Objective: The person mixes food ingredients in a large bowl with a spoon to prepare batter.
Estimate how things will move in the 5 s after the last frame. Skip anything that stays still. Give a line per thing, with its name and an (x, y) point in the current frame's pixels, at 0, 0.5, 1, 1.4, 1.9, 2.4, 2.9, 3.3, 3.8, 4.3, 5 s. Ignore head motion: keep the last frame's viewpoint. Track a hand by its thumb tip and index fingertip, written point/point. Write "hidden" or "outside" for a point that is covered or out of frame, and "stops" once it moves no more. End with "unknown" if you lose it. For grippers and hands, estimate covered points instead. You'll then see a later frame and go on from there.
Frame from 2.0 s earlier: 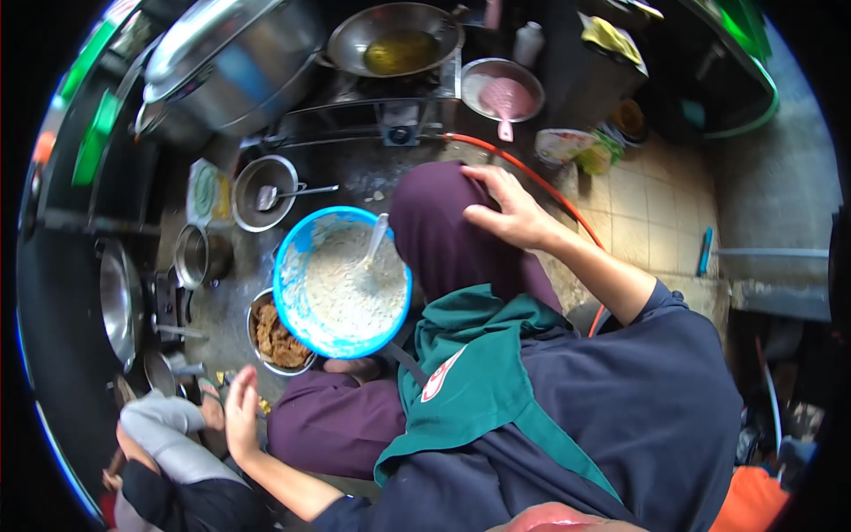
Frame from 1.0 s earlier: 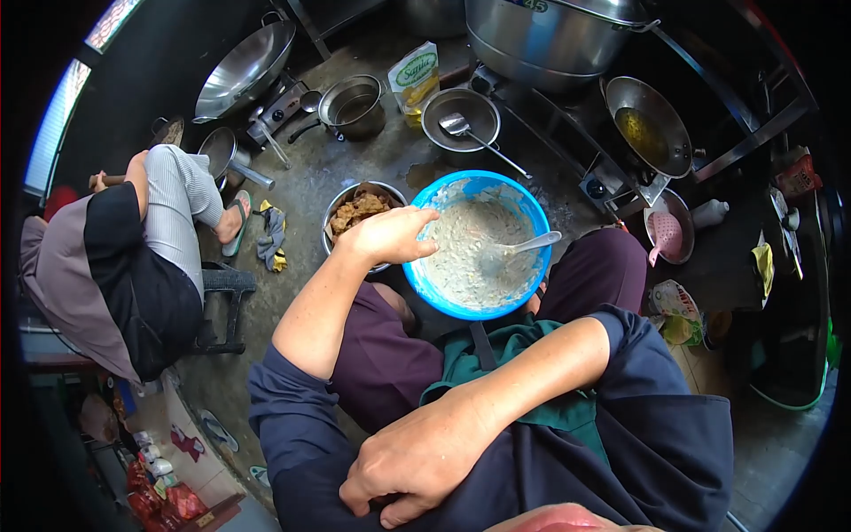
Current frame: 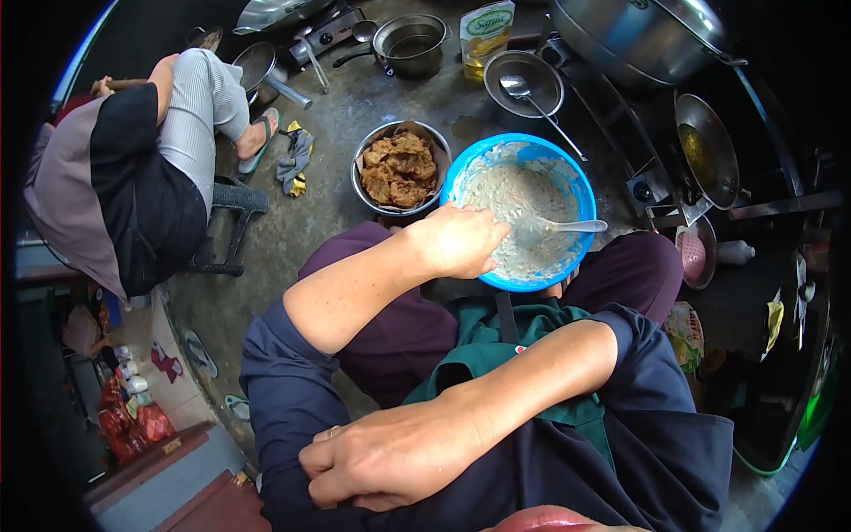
left hand: (482, 263)/(498, 229) (473, 257)/(491, 220) (470, 284)/(490, 243) (465, 282)/(489, 241) (461, 285)/(486, 243) (470, 285)/(489, 247) (469, 281)/(486, 246) (468, 280)/(486, 246) (469, 281)/(485, 248) (472, 285)/(488, 254) (483, 282)/(503, 246)
right hand: (366, 500)/(349, 503) (382, 508)/(356, 505) (357, 523)/(334, 510) outside/(330, 531) (374, 515)/(354, 495) (384, 487)/(348, 481) (384, 481)/(349, 469) (401, 489)/(361, 481) (403, 487)/(370, 487) (403, 479)/(358, 479) (404, 480)/(367, 469)

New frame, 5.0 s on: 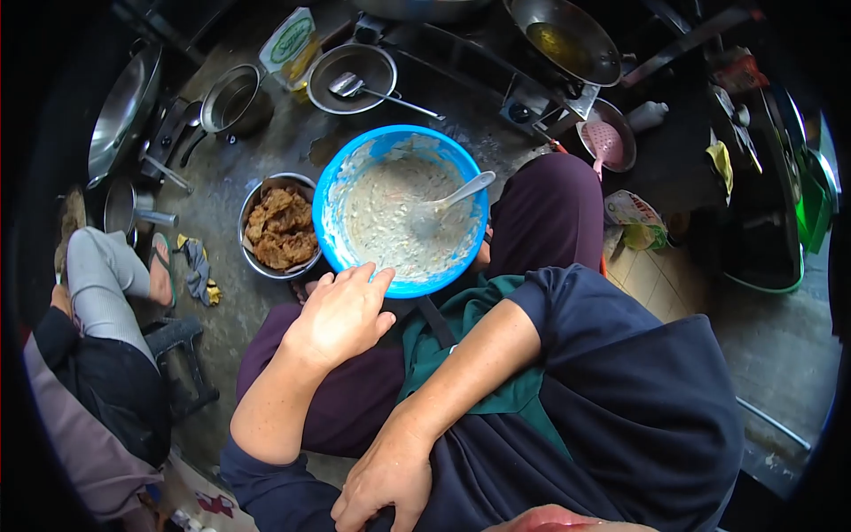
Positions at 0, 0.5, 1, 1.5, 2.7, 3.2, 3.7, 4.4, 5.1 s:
left hand: (385, 319)/(385, 271) (381, 302)/(380, 256) (375, 295)/(372, 251) (372, 292)/(371, 249) (368, 288)/(367, 246) (365, 286)/(364, 245) unknown
right hand: outside outside outside outside outside outside outside (392, 516)/(385, 508) (369, 503)/(324, 495)

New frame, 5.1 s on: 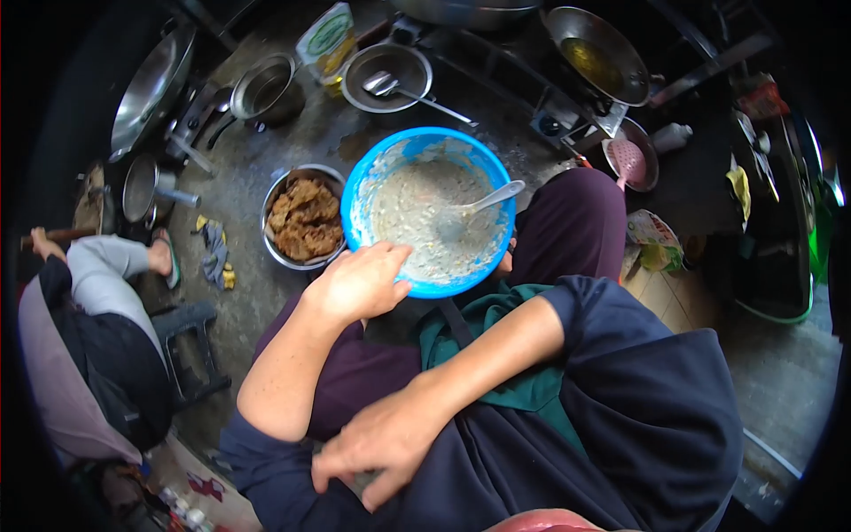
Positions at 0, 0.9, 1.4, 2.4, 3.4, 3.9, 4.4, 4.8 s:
translucent plastic spoon: (476, 206) (476, 206) (476, 206) (476, 206) (464, 208) (461, 213) (428, 193) (411, 183)
left hand: (404, 287)/(404, 249) (441, 262)/(459, 214) (359, 259)/(443, 233) (454, 229)/(485, 223) (415, 427)/(401, 427) (369, 241)/(367, 199) (338, 202)/(327, 166) (341, 242)/(325, 218)
right hand: (380, 498)/(333, 487) (411, 322)/(361, 290) (388, 372)/(334, 319) (475, 225)/(445, 181) (491, 212)/(485, 200) (487, 203)/(480, 196) (476, 179)/(450, 167) (460, 175)/(454, 172)

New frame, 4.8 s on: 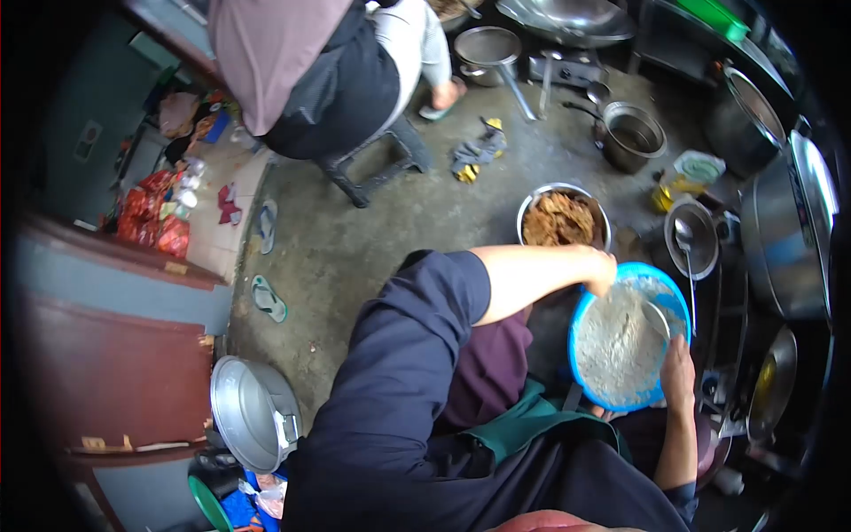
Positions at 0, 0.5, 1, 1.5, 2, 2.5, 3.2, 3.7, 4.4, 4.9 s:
translucent plastic spoon: (660, 321) (659, 325) (660, 336) (651, 364) (656, 372) stops
left hand: (600, 288)/(604, 262) (608, 294)/(616, 286) (605, 286)/(605, 283) (605, 285)/(602, 282) (618, 282)/(618, 279) (625, 284)/(625, 280) (660, 315)/(669, 305) (709, 336)/(724, 287) (709, 335)/(725, 291) (673, 328)/(683, 303)
right hand: (674, 351)/(673, 345) (670, 355)/(671, 345) (673, 355)/(678, 351) (661, 383)/(667, 370) (707, 387)/(726, 369) (688, 415)/(698, 420) (708, 365)/(715, 366) (702, 280)/(716, 266) (699, 287)/(721, 268) (719, 325)/(731, 309)

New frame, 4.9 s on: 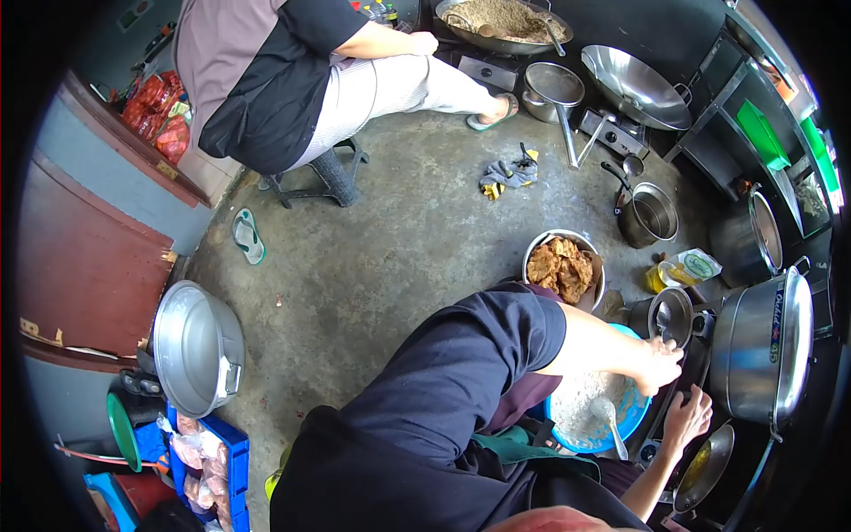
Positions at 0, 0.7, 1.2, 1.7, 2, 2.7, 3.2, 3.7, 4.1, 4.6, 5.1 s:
translucent plastic spoon: (612, 424) (612, 424) (612, 424) (612, 424) (612, 420) (623, 407) (599, 393) (612, 361) (604, 397) (583, 381) (602, 371)
left hand: (649, 389)/(662, 371) (615, 383)/(621, 374) (693, 421)/(698, 421) outside/(694, 529) (720, 348)/(727, 361) (605, 324)/(609, 312) (579, 337)/(577, 333) stops
right hand: (683, 398)/(697, 388) (672, 428)/(676, 423) (670, 425)/(673, 423) (637, 430)/(642, 429) (622, 438)/(631, 431) (630, 426)/(631, 425) (611, 414)/(609, 404) (618, 388)/(618, 376) (624, 415)/(620, 405) (596, 399)/(592, 385) (615, 395)/(608, 383)

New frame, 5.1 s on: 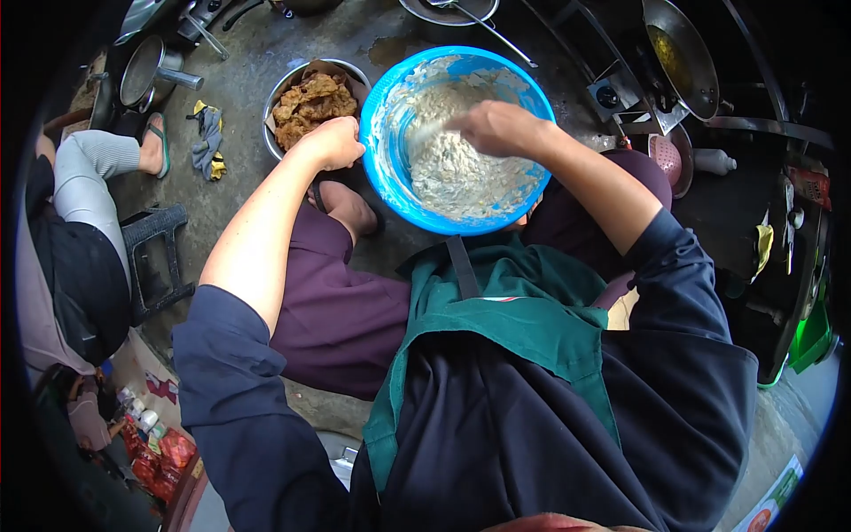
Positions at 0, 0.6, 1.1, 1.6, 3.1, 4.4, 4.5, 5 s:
translucent plastic spoon: (433, 128) (461, 89) (467, 116) (504, 131) (468, 177) (437, 173) (455, 161) (430, 163)
right hand: (471, 131)/(451, 129) (488, 103)/(475, 99) (497, 123)/(484, 120) (541, 144)/(520, 129) (521, 182)/(504, 167) (483, 169)/(461, 163) (510, 153)/(492, 148) (481, 165)/(462, 156)

